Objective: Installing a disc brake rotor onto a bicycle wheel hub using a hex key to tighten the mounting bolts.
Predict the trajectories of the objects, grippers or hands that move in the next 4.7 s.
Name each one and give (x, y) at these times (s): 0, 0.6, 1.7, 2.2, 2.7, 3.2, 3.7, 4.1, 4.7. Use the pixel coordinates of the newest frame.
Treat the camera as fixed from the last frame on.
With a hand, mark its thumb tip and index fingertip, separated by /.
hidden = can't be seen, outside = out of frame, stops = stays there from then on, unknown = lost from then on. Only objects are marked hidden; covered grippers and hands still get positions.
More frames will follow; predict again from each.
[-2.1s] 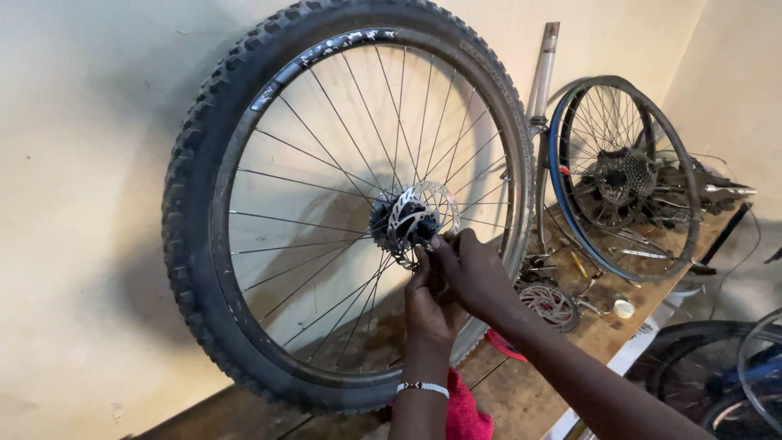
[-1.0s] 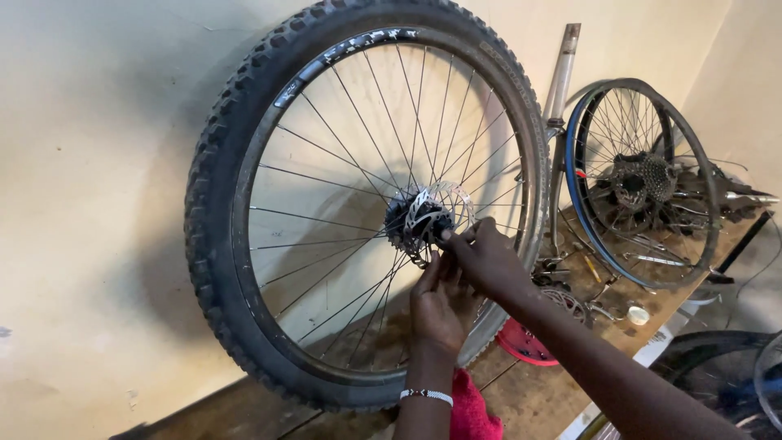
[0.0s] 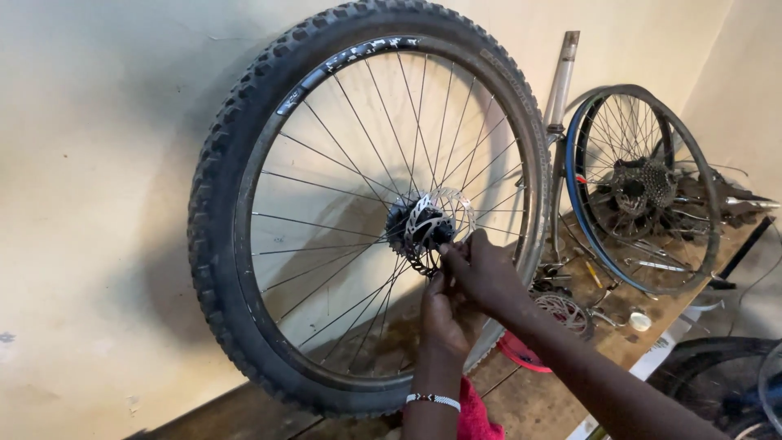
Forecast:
black folding hex key multi-tool: (450, 257) (442, 256) (456, 250) (463, 248) (454, 247) (453, 245) (544, 264) (570, 361) (572, 348)
left hand: (446, 258)/(456, 260) (436, 267)/(448, 263) (385, 280)/(379, 295) (383, 280)/(378, 299) (384, 280)/(381, 299) (388, 282)/(382, 296) (445, 302)/(443, 299) (542, 363)/(543, 359) (535, 342)/(534, 335)
right hand: (440, 250)/(464, 259) (437, 239)/(451, 269) (452, 251)/(469, 265) (460, 258)/(462, 255) (462, 266)/(460, 253) (444, 255)/(461, 257) (527, 251)/(532, 276) (565, 359)/(570, 365) (563, 348)/(558, 346)

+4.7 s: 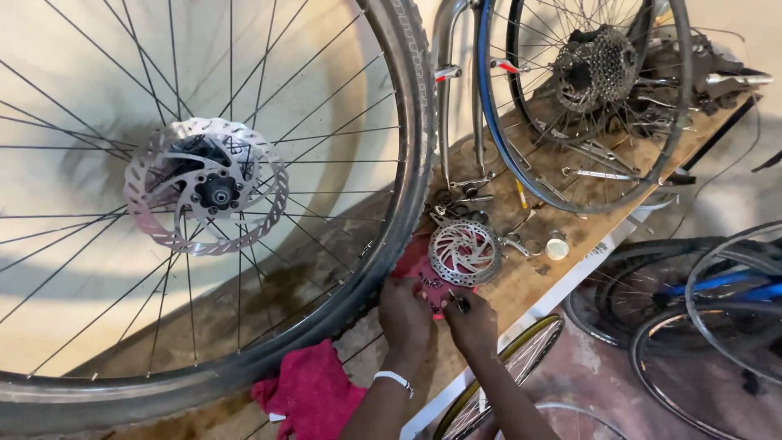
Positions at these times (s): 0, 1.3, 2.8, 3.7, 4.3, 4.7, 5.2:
black folding hex key multi-tool: (459, 301) (450, 278) (321, 266) (245, 276) (253, 271) (257, 265) (252, 264)
small rotor bolt: hidden hidden (280, 233) (217, 227) (227, 224) (220, 217) (228, 215)
left hand: (418, 296)/(419, 287) (417, 298)/(413, 300) (273, 228)/(291, 232) (212, 217)/(236, 223) (222, 226)/(238, 221) (220, 216)/(229, 211) (223, 214)/(241, 213)
right hand: (447, 303)/(446, 298) (443, 282)/(443, 273) (286, 266)/(309, 247) (227, 275)/(231, 253) (221, 269)/(247, 270) (218, 257)/(243, 261) (213, 253)/(238, 254)

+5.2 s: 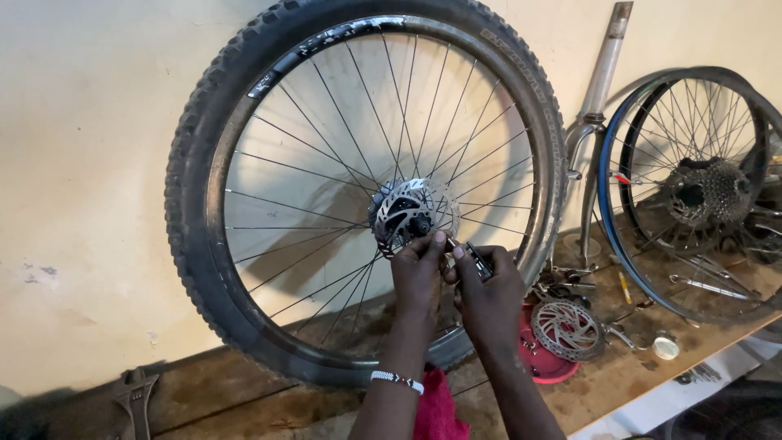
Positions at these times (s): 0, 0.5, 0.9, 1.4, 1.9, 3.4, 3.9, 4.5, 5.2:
black folding hex key multi-tool: (475, 260) (467, 254) (459, 234) (444, 238) (441, 219) (443, 246) (443, 246) (451, 248) (446, 244)
left hand: (444, 232)/(449, 235) (441, 224)/(450, 223) (437, 210)/(448, 219) (434, 206)/(443, 219) (442, 220)/(451, 225) (422, 208)/(443, 241) (431, 224)/(452, 251) (441, 211)/(454, 234) (440, 217)/(448, 240)
right hand: (459, 247)/(462, 254) (448, 252)/(456, 237) (454, 246)/(452, 229) (444, 236)/(443, 222) (426, 215)/(443, 214) (437, 215)/(460, 223) (432, 230)/(461, 242) (436, 236)/(470, 223) (442, 211)/(468, 226)

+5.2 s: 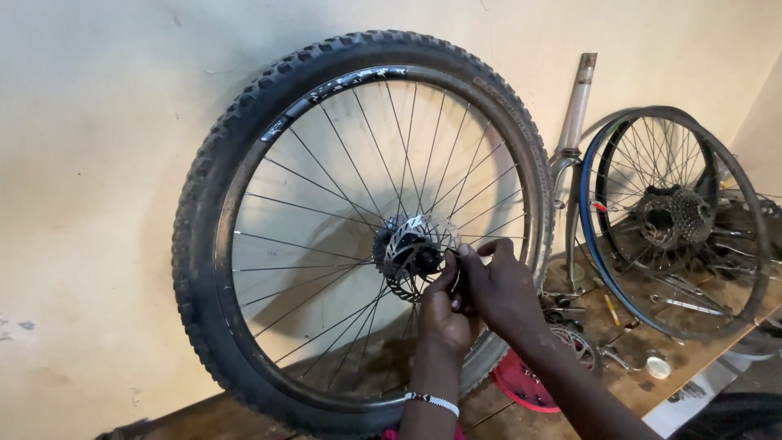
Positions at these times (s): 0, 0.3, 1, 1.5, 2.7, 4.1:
left hand: (451, 250)/(460, 272) (443, 249)/(459, 257) (436, 243)/(452, 232) (437, 246)/(448, 223) (439, 262)/(458, 280) (444, 260)/(462, 286)
right hand: (458, 245)/(479, 258) (450, 255)/(465, 267) (463, 285)/(463, 274) (472, 277)/(452, 262) (458, 251)/(457, 278) (456, 249)/(466, 288)

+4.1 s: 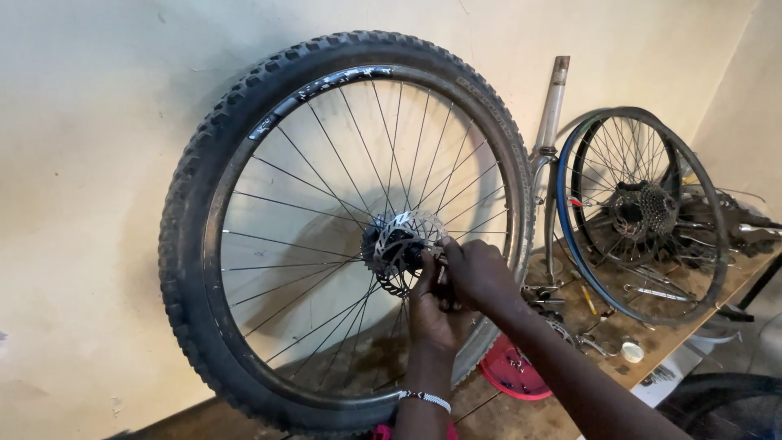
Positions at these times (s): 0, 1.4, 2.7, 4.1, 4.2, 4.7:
black folding hex key multi-tool: (442, 269) (452, 265) (445, 265) (429, 260) (429, 260) (442, 261)
left hand: (430, 254)/(448, 278) (425, 250)/(460, 264) (439, 229)/(439, 254) (426, 251)/(432, 248) (424, 250)/(431, 248) (428, 243)/(444, 261)
right hand: (442, 242)/(452, 280) (452, 245)/(452, 262) (437, 259)/(460, 264) (423, 271)/(424, 254) (427, 271)/(427, 257) (446, 247)/(447, 253)

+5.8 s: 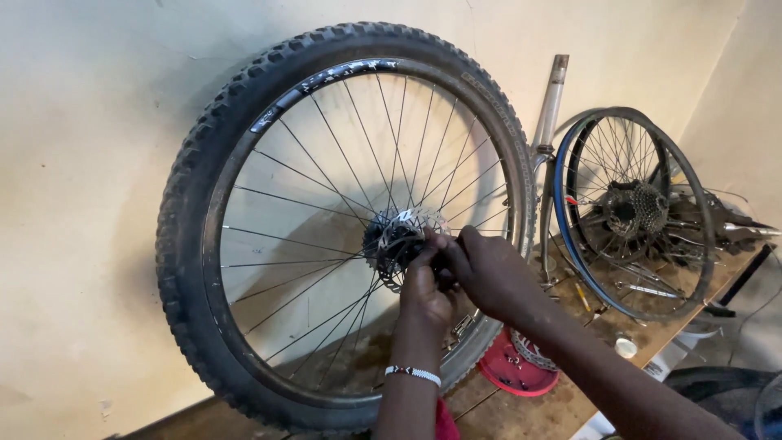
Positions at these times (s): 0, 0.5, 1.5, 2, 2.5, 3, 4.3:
black folding hex key multi-tool: (446, 262) (436, 258) (436, 260) (441, 261) (426, 266) (440, 248) (426, 260)
left hand: (433, 231)/(442, 245) (446, 221)/(455, 237) (424, 245)/(435, 256) (432, 243)/(442, 254) (432, 236)/(430, 250) (411, 240)/(430, 253) (407, 237)/(426, 260)
right hand: (447, 244)/(463, 257) (446, 285)/(446, 253) (444, 269)/(454, 261) (434, 238)/(448, 275) (436, 283)/(441, 262) (443, 230)/(441, 254) (423, 270)/(437, 256)

